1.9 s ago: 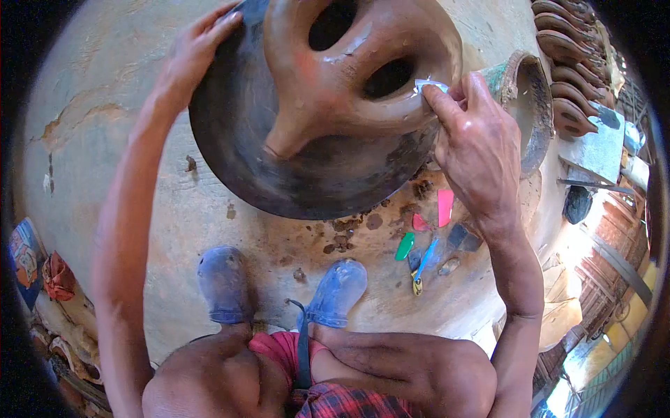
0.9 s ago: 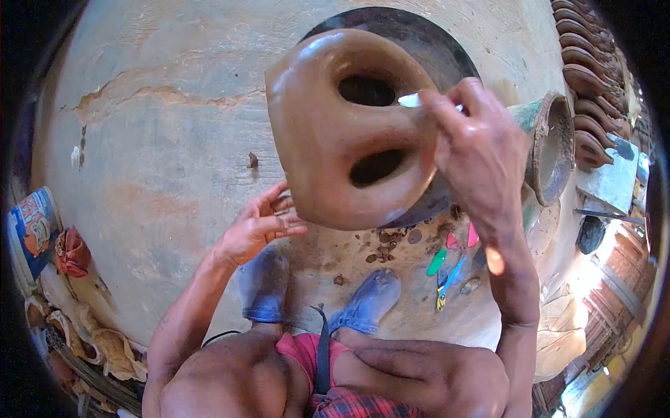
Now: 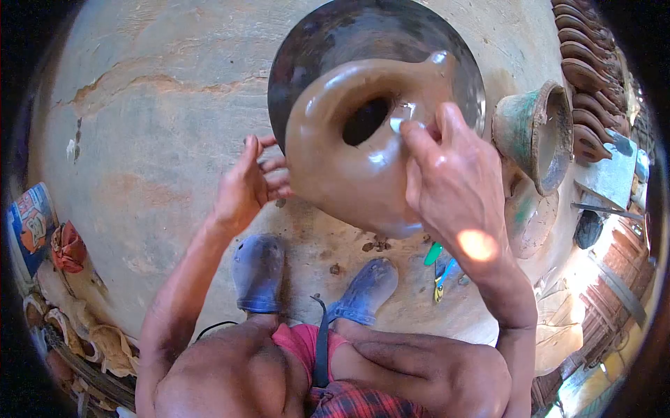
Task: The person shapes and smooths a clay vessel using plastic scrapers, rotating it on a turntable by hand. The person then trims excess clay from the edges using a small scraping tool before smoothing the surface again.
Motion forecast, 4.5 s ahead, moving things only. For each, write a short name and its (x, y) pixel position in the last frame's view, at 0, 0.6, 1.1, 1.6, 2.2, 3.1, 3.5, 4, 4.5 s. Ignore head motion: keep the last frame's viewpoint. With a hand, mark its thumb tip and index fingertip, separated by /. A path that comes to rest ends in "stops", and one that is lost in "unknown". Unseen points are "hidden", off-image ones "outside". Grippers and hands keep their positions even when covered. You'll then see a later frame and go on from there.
brown clay vessel with two holes: (375, 144) (401, 145) (397, 145) (388, 144) (370, 141) (405, 145) (403, 145) (388, 138) (409, 141)
white plastic scraper: (401, 118) (463, 126) (430, 165) (427, 133) (464, 140) (481, 161) (487, 170) (484, 229) (484, 229)
small pink-red plastic scraper: (451, 230) (451, 230) (451, 230) (451, 230) (451, 230) (451, 230) (451, 230) (454, 231) (519, 216)
left hand: (246, 135)/(280, 140) (282, 112)/(289, 117) (280, 100)/(290, 106) (277, 96)/(283, 96) (290, 42)/(294, 49) (282, 131)/(285, 130) (282, 138)/(288, 133) (272, 128)/(285, 128) (296, 158)/(295, 142)
right hand: (416, 163)/(418, 142) (471, 137)/(474, 116) (447, 177)/(436, 159) (446, 156)/(438, 131) (484, 155)/(484, 131) (468, 186)/(466, 174) (500, 160)/(492, 164) (453, 243)/(463, 231) (517, 218)/(522, 210)

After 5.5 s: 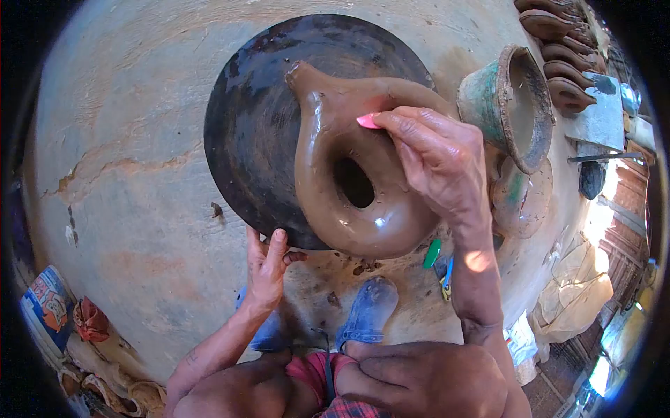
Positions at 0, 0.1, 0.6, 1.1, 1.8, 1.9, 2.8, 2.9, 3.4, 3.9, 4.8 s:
brown clay vessel with two holes: (375, 163) (369, 166) (352, 174) (342, 175) (299, 136) (293, 131) (281, 112) (282, 99) (346, 102) (379, 134) hidden
round black turntable: (320, 132) (321, 131) (325, 135) (323, 135) (329, 136) (330, 136) (315, 153) (315, 153) (319, 135) (315, 144) hidden
small pink-red plastic scraper: (368, 121) (373, 137) (373, 136) (370, 203) (301, 215) (291, 217) (279, 190) (276, 175) (303, 96) (370, 112) hidden
left hand: (273, 227)/(269, 208) (268, 224)/(261, 201) (237, 211)/(245, 196) (215, 179)/(225, 171) unknown
right hand: (398, 131)/(381, 113) (403, 146)/(386, 132) (405, 158)/(390, 140) (400, 216)/(380, 207) unknown

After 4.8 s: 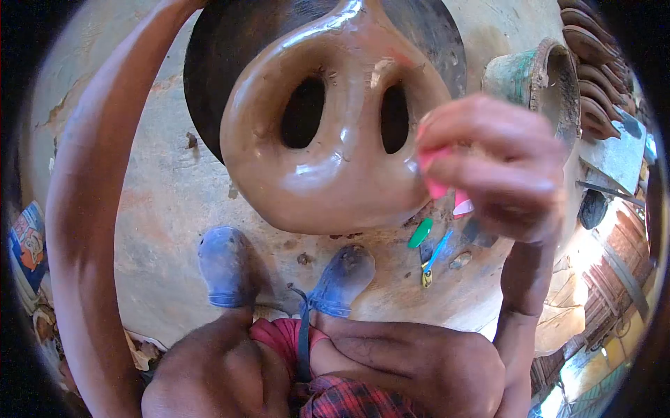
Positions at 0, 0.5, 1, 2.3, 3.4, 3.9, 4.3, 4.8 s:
brown clay vessel with two holes: hidden hidden (346, 120) (332, 118) (371, 104) (391, 77) (391, 67) (391, 77)
round black turntable: hidden hidden (329, 76) (325, 72) (328, 75) (319, 72) (314, 76) (311, 79)
small pink-red plastic scraper: hidden hidden (435, 181) (464, 139) (473, 120) (417, 107) (370, 82) (339, 136)

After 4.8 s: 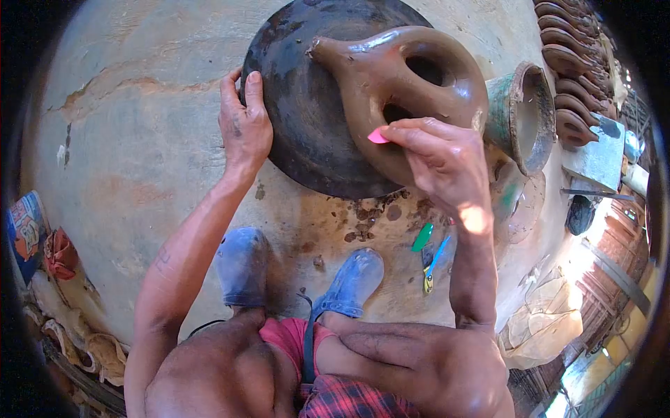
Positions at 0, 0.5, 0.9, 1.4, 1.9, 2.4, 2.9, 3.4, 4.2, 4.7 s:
brown clay vessel with two holes: (406, 98) (408, 101) (398, 114) (370, 127) (354, 125) (318, 111) (331, 97) (327, 103) (329, 128) (356, 134)
round black turntable: (345, 96) (347, 99) (349, 97) (348, 102) (346, 102) (352, 101) (361, 94) (354, 98) (341, 90) (338, 96)
small pink-red plastic scraper: (379, 135) (371, 132) (362, 166) (335, 117) (312, 157) (321, 96) (342, 22) (343, 44) (345, 91) (357, 104)
left hand: (254, 72)/(246, 69) (252, 61)/(245, 59) (276, 13)/(268, 12) (257, 119)/(243, 98) (253, 103)/(240, 73) outside outside outside (258, 44)/(262, 36) (261, 130)/(247, 95)
right hand: (405, 142)/(388, 122) (397, 144)/(380, 127) (389, 181)/(367, 168) (362, 131)/(349, 113) (349, 160)/(326, 149) (364, 95)/(334, 87) (371, 25)/(360, 9) (367, 57)/(346, 44) (362, 94)/(361, 86) (382, 119)/(374, 107)

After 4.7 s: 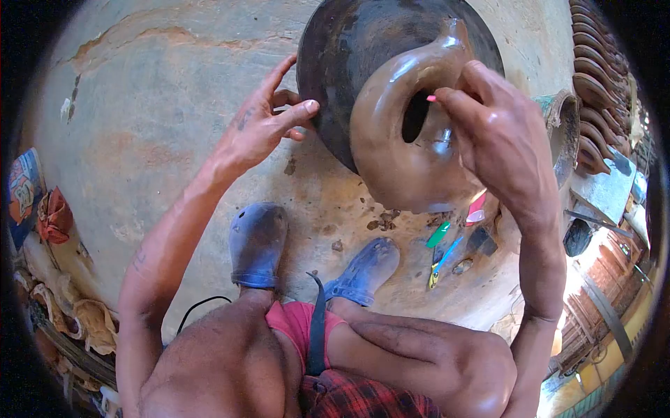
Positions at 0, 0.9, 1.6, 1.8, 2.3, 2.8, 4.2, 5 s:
brown clay vessel with two holes: (421, 127) (455, 112) (456, 119) stops
small pink-red plastic scraper: (431, 98) hidden (503, 142) (477, 130) (484, 158) (476, 159) (407, 97) (409, 125)
left hand: (313, 102)/(296, 62) (348, 153)/(318, 106) (350, 154)/(323, 111) (347, 154)/(324, 113) (344, 153)/(324, 114) (343, 153)/(324, 114) (341, 148)/(322, 108) (335, 139)/(319, 95)
right hand: (454, 120)/(447, 105) (446, 154)/(452, 161) (516, 153)/(518, 143) (497, 154)/(496, 137) (475, 185)/(478, 169) (492, 182)/(490, 155) (433, 116)/(436, 105) (422, 149)/(424, 131)

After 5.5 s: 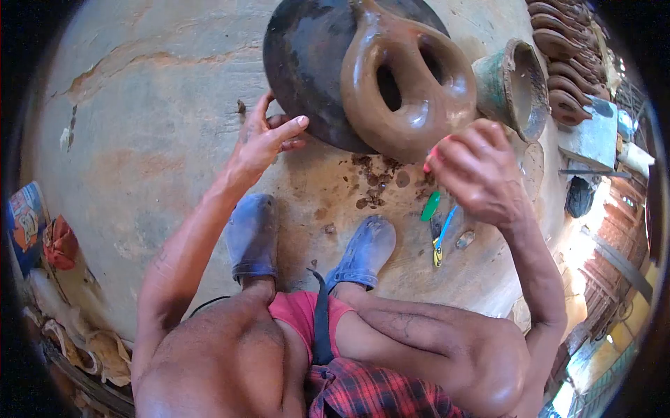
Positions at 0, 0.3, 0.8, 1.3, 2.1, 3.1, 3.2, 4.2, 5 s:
brown clay vessel with two holes: (408, 82) (412, 72) (420, 53) (412, 39) (398, 24) (379, 15) (378, 15) (371, 19) (372, 20)
small pink-red plastic scraper: (433, 156) (482, 149) (470, 102) (449, 93) (464, 65) (415, 61) (404, 69) (392, 40) (383, 46)
left hand: (305, 118)/(290, 94) (344, 148)/(332, 139) (299, 94)/(291, 91) (328, 129)/(320, 126) (289, 99)/(284, 103) (317, 116)/(307, 113) (320, 117)/(309, 114) (328, 121)/(312, 116) (328, 120)/(314, 115)
right hand: (443, 172)/(440, 157) (490, 147)/(496, 132) (465, 122)/(473, 104) (433, 110)/(449, 92) (458, 81)/(469, 70) (413, 79)/(419, 63) (406, 86)/(410, 70) (412, 64)/(407, 44) (397, 64)/(389, 49)

